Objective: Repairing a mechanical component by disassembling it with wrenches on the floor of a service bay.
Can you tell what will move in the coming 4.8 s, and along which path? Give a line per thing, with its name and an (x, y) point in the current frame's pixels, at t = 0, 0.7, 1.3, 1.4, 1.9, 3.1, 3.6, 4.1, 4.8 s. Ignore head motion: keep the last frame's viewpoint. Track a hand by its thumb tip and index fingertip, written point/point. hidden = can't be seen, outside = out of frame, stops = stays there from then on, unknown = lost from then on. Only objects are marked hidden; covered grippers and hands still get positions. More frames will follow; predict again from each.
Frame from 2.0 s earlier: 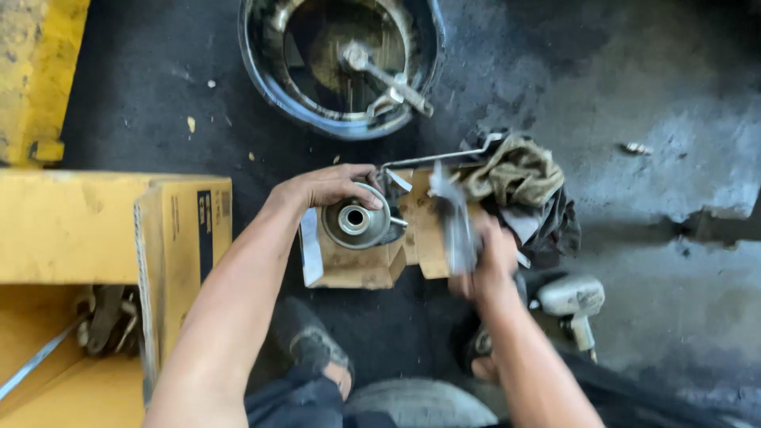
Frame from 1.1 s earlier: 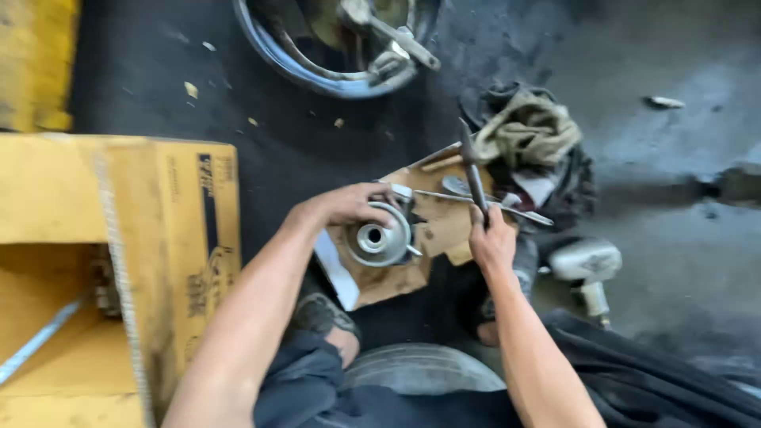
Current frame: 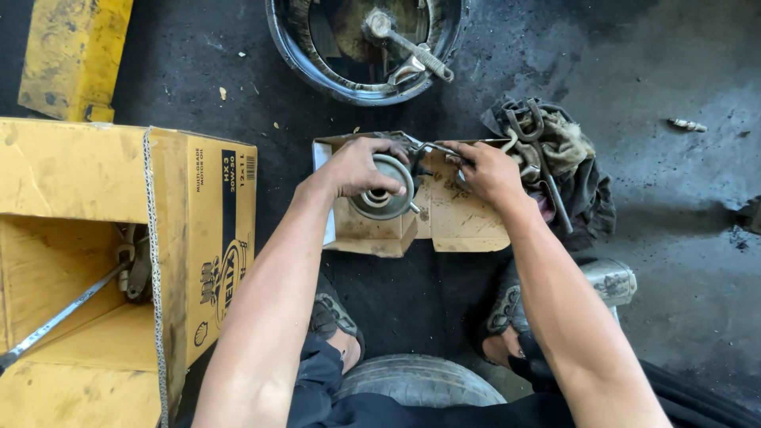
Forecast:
power steering pump with reservoir and pulley: (384, 184) (396, 171) (407, 175) (408, 175) (388, 179) (395, 187) stops
long offset ring wrench: (454, 155) (468, 143) (474, 175) (475, 176) (477, 181) (444, 176) (436, 164) (443, 152) (473, 176)
left hand: (403, 196)/(401, 164) (411, 186)/(380, 148) (444, 196)/(417, 166) (446, 197)/(418, 168) (404, 199)/(377, 171) (363, 185)/(372, 137) (361, 162)/(330, 154) (384, 180)/(380, 193) (383, 186)/(370, 198)
right hand: (456, 162)/(447, 144) (480, 155)/(461, 136) (464, 167)/(453, 162) (464, 170)/(454, 167) (460, 184)/(438, 161) (434, 180)/(437, 181) (429, 166)/(431, 180) (435, 154)/(437, 166) (474, 180)/(455, 165)

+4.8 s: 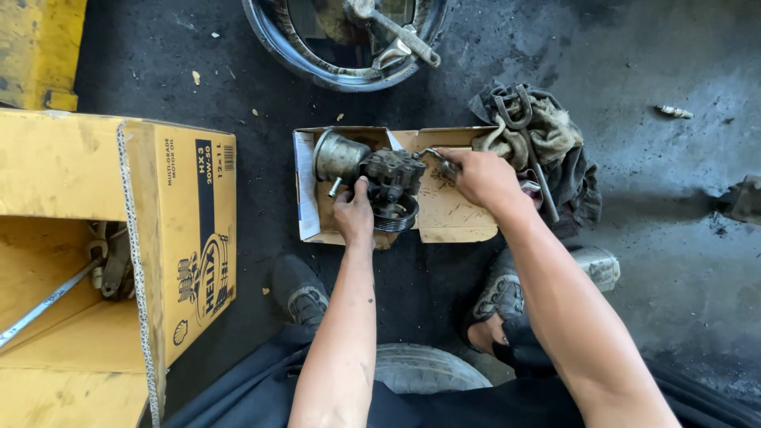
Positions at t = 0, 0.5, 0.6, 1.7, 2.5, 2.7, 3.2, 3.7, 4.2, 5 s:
power steering pump with reservoir and pulley: (378, 178) (376, 179) (374, 177) (382, 185) (382, 180) (382, 180) (388, 173) (382, 176) (379, 195) (377, 192)
dark steel pickle fork: (531, 150) (531, 150) (531, 150) (531, 150) (529, 158) (559, 134) (480, 169) (499, 175) (481, 188) (470, 185)
long offset ring wrench: (458, 166) (466, 165) (467, 164) (475, 113) stops
left hand: (365, 178)/(354, 189) (363, 178)/(352, 188) (362, 177)/(348, 193) (415, 188)/(414, 162) (415, 180)/(408, 152) (416, 177)/(404, 158) (424, 168)/(415, 145) (413, 170)/(403, 150) (409, 165)/(407, 163) (417, 175)/(403, 147)
right hand: (459, 171)/(440, 154) (449, 172)/(443, 169) (451, 173)/(447, 169) (540, 154)/(538, 135) (543, 202)/(555, 198) (550, 186)/(564, 182) (476, 216)/(489, 217) (491, 225)/(490, 236) (486, 228)/(488, 238) (477, 224)/(479, 235)

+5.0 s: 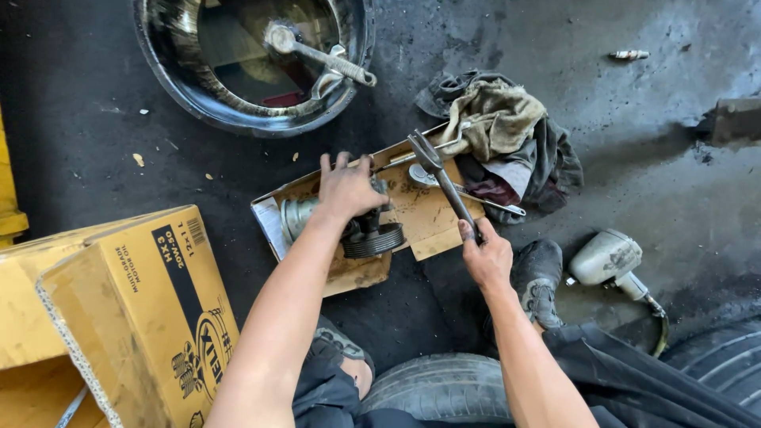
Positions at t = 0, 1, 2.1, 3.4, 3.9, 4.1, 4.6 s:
power steering pump with reservoir and pulley: (354, 220) (359, 236) (353, 232) (356, 247) (358, 228) (363, 222) (367, 219)
dark steel pickle fork: (446, 185) (406, 201) (425, 188) (475, 168) (479, 127) stops
long offset ring wrench: (410, 157) (410, 157) (410, 157) (410, 157) (410, 157) (429, 177) (423, 205)
left hand: (389, 193)/(367, 165) (384, 218)/(352, 203) (382, 212)/(364, 187) (386, 221)/(359, 202) (401, 242)/(394, 196) (403, 247)/(403, 195) (407, 238)/(365, 196)
right hand: (463, 225)/(469, 234) (396, 253)/(407, 251) (424, 237)/(441, 246) (488, 208)/(501, 220) (465, 181)/(456, 147) (439, 180)/(428, 166) (450, 179)/(443, 169)

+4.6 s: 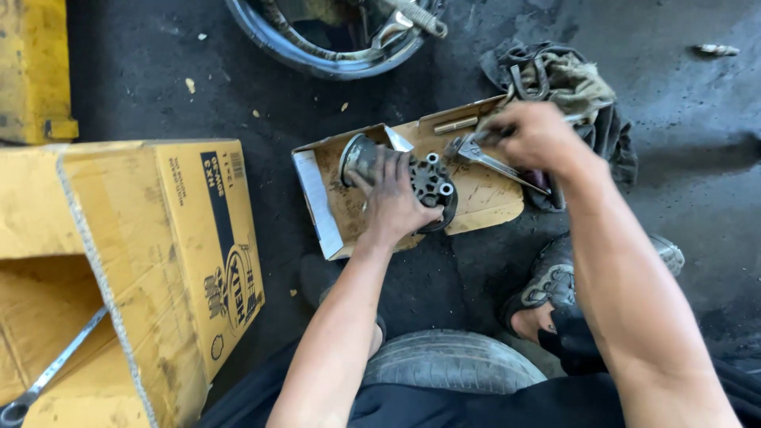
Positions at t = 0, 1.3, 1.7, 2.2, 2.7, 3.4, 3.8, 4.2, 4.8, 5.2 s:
power steering pump with reservoir and pulley: (404, 181) (435, 184) (430, 184) (408, 173) (416, 175) (409, 164) (408, 163) (406, 163) (406, 161) (411, 157)
long offset ring wrench: (493, 133) (526, 187) (536, 158) (505, 134) (476, 108) (479, 115) (475, 106) (474, 107) (475, 95) (461, 93)
left hand: (442, 207)/(407, 157) (456, 233)/(439, 174) (460, 223)/(435, 159) (455, 204)/(412, 159) (439, 212)/(405, 145) (446, 173)/(398, 138) (444, 176)/(404, 133) (441, 173)/(403, 134) (451, 155)/(401, 130) (449, 142)/(405, 127)
right hand: (498, 153)/(491, 142) (490, 183)/(488, 180) (479, 153)/(485, 163) (455, 147)/(455, 148) (446, 124)/(446, 124) (438, 129)/(440, 133) (444, 125)/(436, 125) (439, 126)/(437, 128) (436, 121)/(430, 118) (463, 159)/(461, 143)

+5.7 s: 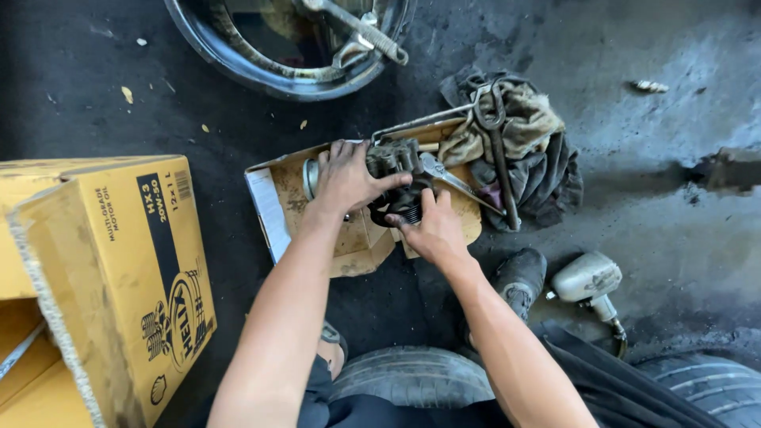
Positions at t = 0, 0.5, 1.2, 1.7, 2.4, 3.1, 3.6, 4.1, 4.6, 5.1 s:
power steering pump with reservoir and pulley: (380, 178) (377, 172) (376, 176) (378, 190) (378, 189) (378, 185) (377, 187) (375, 189) (376, 199) (372, 196)
dark steel pickle fork: (498, 155) (498, 155) (498, 155) (498, 155) (498, 155) (492, 145) (492, 136) (450, 161) (487, 147) (506, 147)
chrome ratchet wrench: (461, 187) (461, 187) (461, 187) (454, 178) (446, 177) (449, 197) stops
left hand: (407, 177)/(367, 148) (409, 204)/(379, 128) (409, 193)/(380, 142) (384, 206)/(391, 155) (394, 199)/(389, 155) (392, 199)/(386, 157) (389, 199)/(385, 158) (393, 202)/(384, 160) (393, 205)/(382, 163) (383, 209)/(378, 167)
right hand: (394, 221)/(420, 201) (405, 219)/(423, 199) (496, 176)/(503, 175) (460, 192)/(460, 181) (460, 185)/(462, 171) (487, 189)/(501, 181) (486, 184)/(488, 191) (449, 213)/(460, 197) (480, 198)/(482, 204) (490, 188)/(494, 197)

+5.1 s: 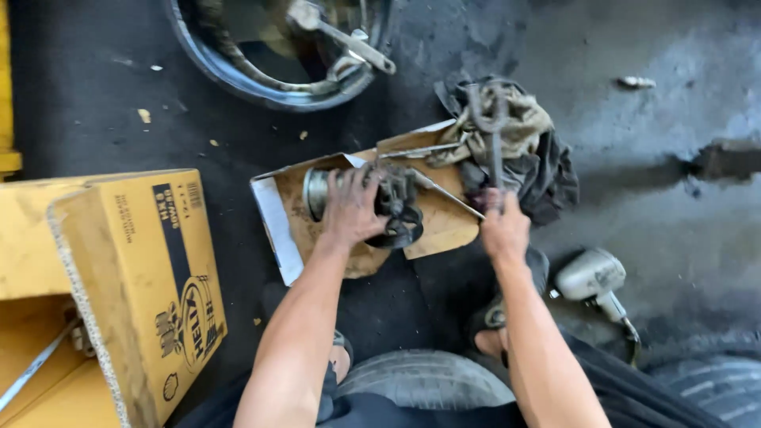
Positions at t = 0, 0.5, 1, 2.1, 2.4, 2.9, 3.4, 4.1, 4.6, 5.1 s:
power steering pump with reservoir and pulley: (373, 200) (375, 206) (362, 188) (352, 181) (351, 163) (359, 150) (356, 152) (359, 151) (356, 153) (363, 152)
dark steel pickle fork: (495, 145) (455, 149) stops
long offset ring wrench: (428, 150) (423, 127) (425, 138) (398, 160) (396, 149) (392, 207) (419, 87) (481, 164) stops
left hand: (384, 212)/(378, 172) (385, 230)/(387, 190) (379, 212)/(381, 175) (354, 169)/(338, 191) (351, 152)/(344, 160) (363, 168)/(345, 173) (351, 160)/(338, 166) (369, 131)/(352, 121) (369, 136)/(355, 130) (376, 135)/(360, 128)
right hand: (488, 188)/(492, 198) (417, 162)/(394, 144) (396, 154)/(399, 149) (377, 173)/(388, 158) (391, 146)/(395, 136) (385, 164)/(385, 166) (384, 105)/(391, 103) (394, 132)/(411, 136) (398, 138)/(412, 131) (400, 137)/(412, 130)

